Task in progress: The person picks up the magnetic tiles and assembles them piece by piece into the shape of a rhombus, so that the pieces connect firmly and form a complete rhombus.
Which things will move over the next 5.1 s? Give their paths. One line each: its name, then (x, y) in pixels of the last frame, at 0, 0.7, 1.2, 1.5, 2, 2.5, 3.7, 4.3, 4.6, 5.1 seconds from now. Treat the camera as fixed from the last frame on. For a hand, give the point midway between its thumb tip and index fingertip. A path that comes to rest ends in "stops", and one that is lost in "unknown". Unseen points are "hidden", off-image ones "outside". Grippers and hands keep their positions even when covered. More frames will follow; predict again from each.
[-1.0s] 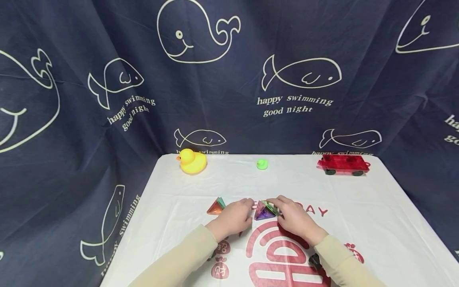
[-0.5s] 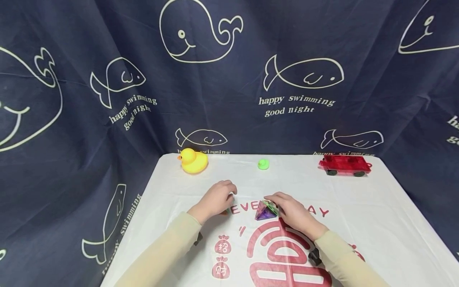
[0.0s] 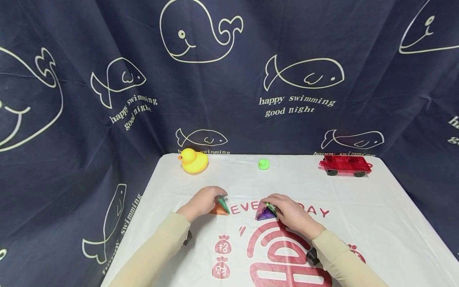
red, orange and teal magnetic tile pyramid: (221, 207) (220, 210) (222, 210) (221, 210) (223, 210) (231, 211) (245, 212) stops
left hand: (224, 198) (220, 204) (221, 209) (221, 210) (224, 211) (232, 211) (247, 212) stops
right hand: (272, 206) (280, 210) (284, 218) (282, 214) (277, 214) (271, 213) (265, 212) stops

